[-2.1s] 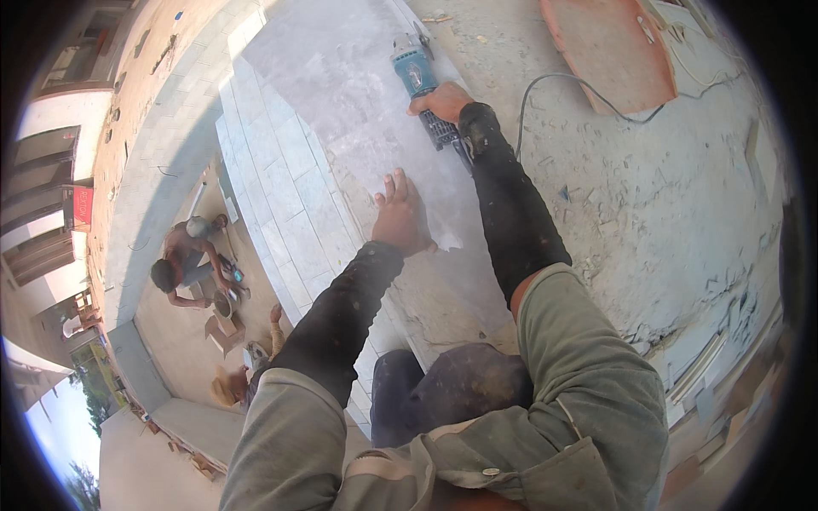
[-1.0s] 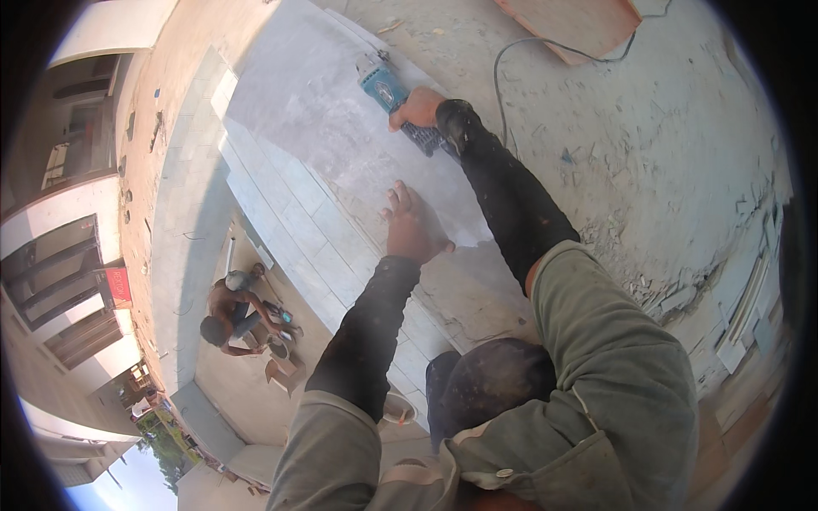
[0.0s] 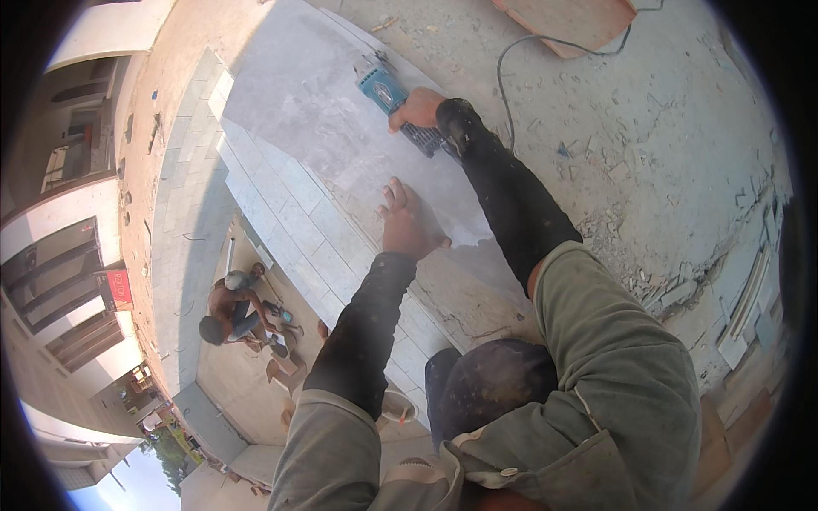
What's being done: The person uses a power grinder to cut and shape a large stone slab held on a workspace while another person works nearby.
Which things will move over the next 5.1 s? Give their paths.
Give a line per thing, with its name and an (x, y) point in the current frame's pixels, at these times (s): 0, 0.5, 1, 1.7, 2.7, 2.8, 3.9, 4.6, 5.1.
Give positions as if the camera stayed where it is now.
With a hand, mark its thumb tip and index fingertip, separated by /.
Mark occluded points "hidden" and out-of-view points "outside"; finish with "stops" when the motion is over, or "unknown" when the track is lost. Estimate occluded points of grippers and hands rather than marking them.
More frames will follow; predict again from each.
blue corded angle grinder: (392, 98) (388, 93) (395, 99) (409, 117) (409, 116) (409, 116) (399, 109) (396, 101) (398, 100)
right hand: (391, 130)/(411, 118) (387, 122)/(408, 113) (395, 132)/(415, 122) (411, 153)/(430, 140) (410, 152)/(430, 140) (409, 152)/(430, 140) (402, 142)/(422, 129) (397, 134)/(419, 120) (397, 136)/(419, 123)

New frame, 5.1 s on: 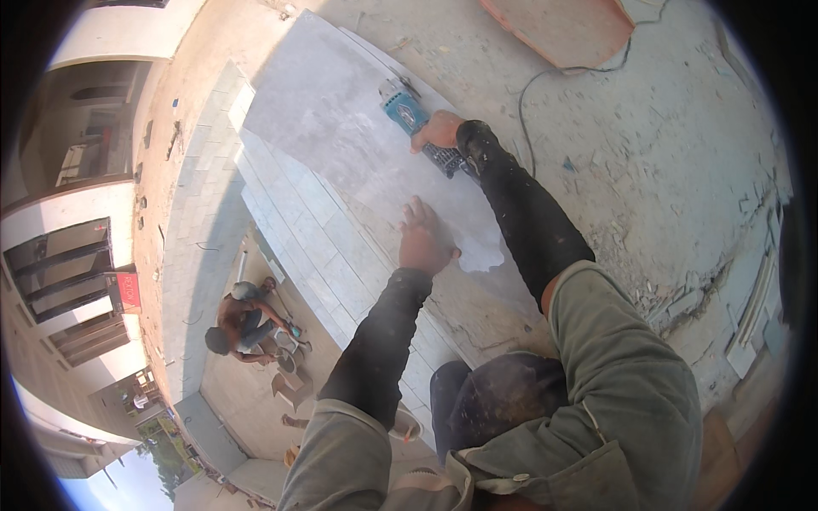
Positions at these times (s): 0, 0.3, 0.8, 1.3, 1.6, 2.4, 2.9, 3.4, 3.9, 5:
blue corded angle grinder: (413, 119) (413, 126) (416, 125) (417, 128) (421, 130) (435, 149) (440, 156) (446, 164) (452, 172) (435, 151)
right hand: (411, 152)/(432, 141) (416, 160)/(438, 148) (416, 158)/(436, 148) (417, 161)/(436, 150) (422, 165)/(440, 156) (437, 186)/(456, 175) (446, 194)/(466, 181) (452, 203)/(471, 189) (458, 212)/(476, 196) (437, 189)/(459, 176)

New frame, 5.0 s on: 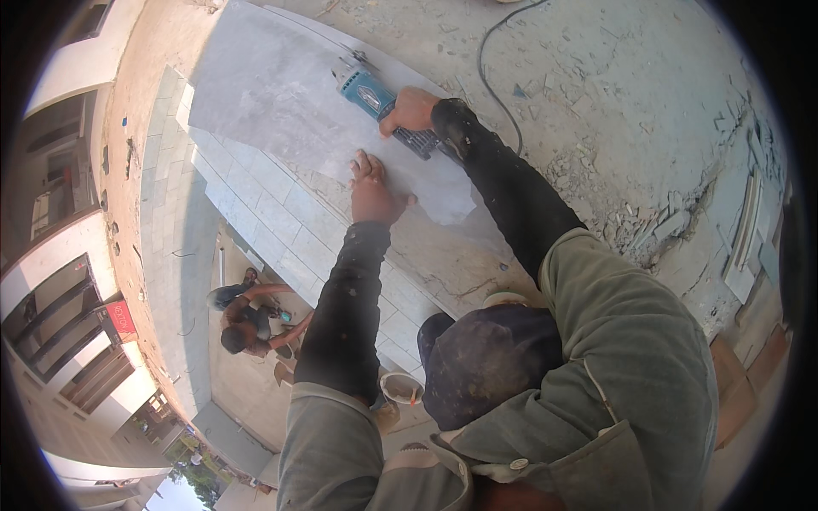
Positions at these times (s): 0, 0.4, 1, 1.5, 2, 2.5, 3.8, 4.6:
blue corded angle grinder: (376, 100) (369, 91) (363, 85) (366, 90) (368, 91) (373, 96) (386, 102) (393, 109)
right hand: (384, 137)/(406, 121) (375, 125)/(397, 113) (366, 118)/(386, 108) (375, 123)/(393, 114) (371, 124)/(392, 115) (382, 129)/(399, 117) (394, 135)/(407, 126) (398, 144)/(416, 133)

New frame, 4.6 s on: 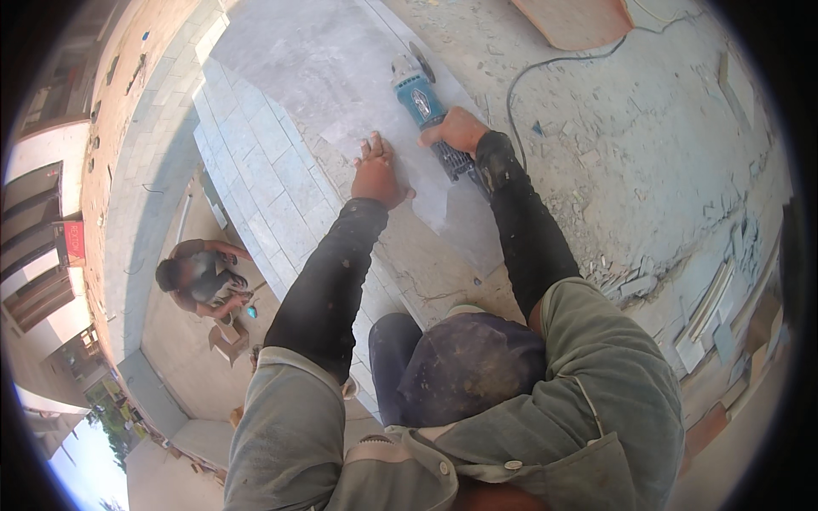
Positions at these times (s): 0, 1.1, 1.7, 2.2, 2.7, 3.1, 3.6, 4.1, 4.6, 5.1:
blue corded angle grinder: (426, 109) (435, 132) (426, 114) (429, 125) (436, 135) (445, 146) (445, 147) (438, 133) (432, 126) (438, 135)
left hand: (407, 196)/(382, 139) (406, 195)/(380, 141) (406, 196)/(382, 141) (405, 197)/(382, 146) (425, 221)/(395, 166) (427, 224)/(398, 170) unknown
right hand: (420, 142)/(436, 138) (433, 172)/(455, 166) (421, 150)/(438, 145) (428, 162)/(449, 152) (435, 176)/(455, 166) (444, 187)/(463, 175) (445, 190)/(464, 180) (436, 174)/(455, 166) (428, 165)/(446, 157) (436, 174)/(453, 164)

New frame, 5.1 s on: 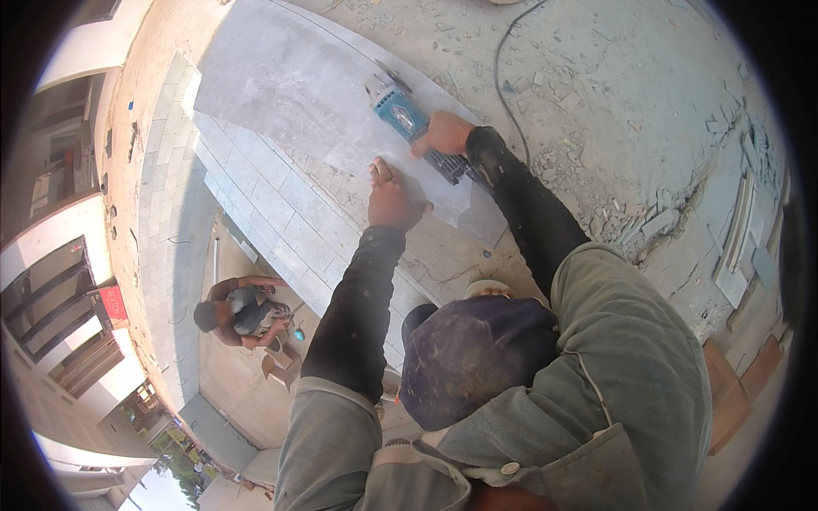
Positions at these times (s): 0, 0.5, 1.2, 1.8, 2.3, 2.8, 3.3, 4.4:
blue corded angle grinder: (409, 121) (421, 133) (467, 103) (538, 149) (531, 179) (527, 230) (517, 241) (513, 239)
left hand: (426, 209)/(384, 164) (426, 209)/(384, 164) (542, 236)/(515, 182) (593, 287)/(599, 277) (538, 264)/(538, 249) (521, 250)/(519, 236) stops
right hand: (416, 158)/(434, 145) (432, 174)/(449, 155) (473, 146)/(478, 131) (528, 196)/(533, 175) (523, 220)/(535, 192) (530, 271)/(536, 238) (523, 286)/(522, 257) (523, 280)/(524, 260)

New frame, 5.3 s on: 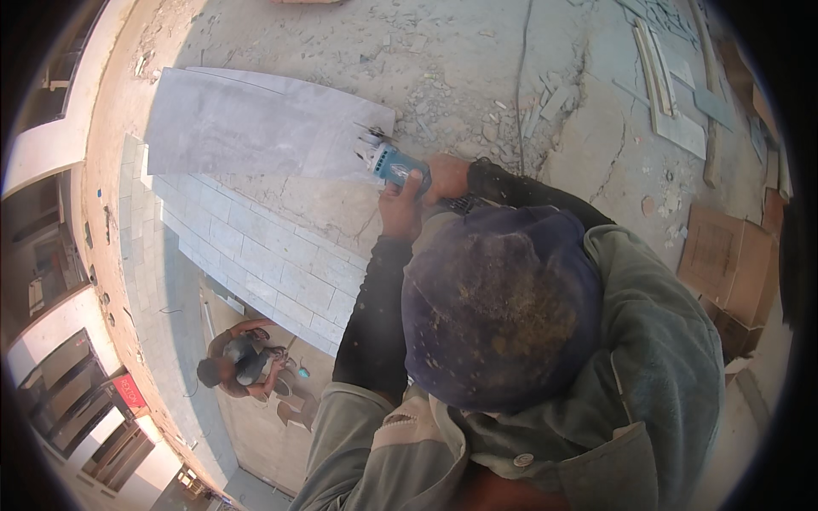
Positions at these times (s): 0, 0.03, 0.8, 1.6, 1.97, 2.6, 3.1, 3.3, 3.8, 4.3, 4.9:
blue corded angle grinder: (404, 171) (405, 171) (410, 173) (396, 168) (353, 164) (291, 123) (294, 119) stops
left hand: (415, 174)/(414, 167) (415, 174)/(414, 167) (420, 175)/(420, 172) (408, 172)/(406, 165) (362, 168)/(365, 162) (290, 125)/(304, 121) (291, 121)/(305, 119) (291, 120)/(306, 117) (292, 122)/(306, 121) (288, 121)/(303, 120) (286, 117)/(302, 119)
right hand: (429, 204)/(431, 189) (429, 204)/(431, 189) (433, 208)/(434, 193) (419, 206)/(414, 188) (380, 203)/(382, 180) (313, 149)/(321, 131) (313, 147)/(328, 132) (315, 147)/(329, 131) (312, 147)/(329, 133) (309, 146)/(324, 135) (303, 143)/(316, 135)

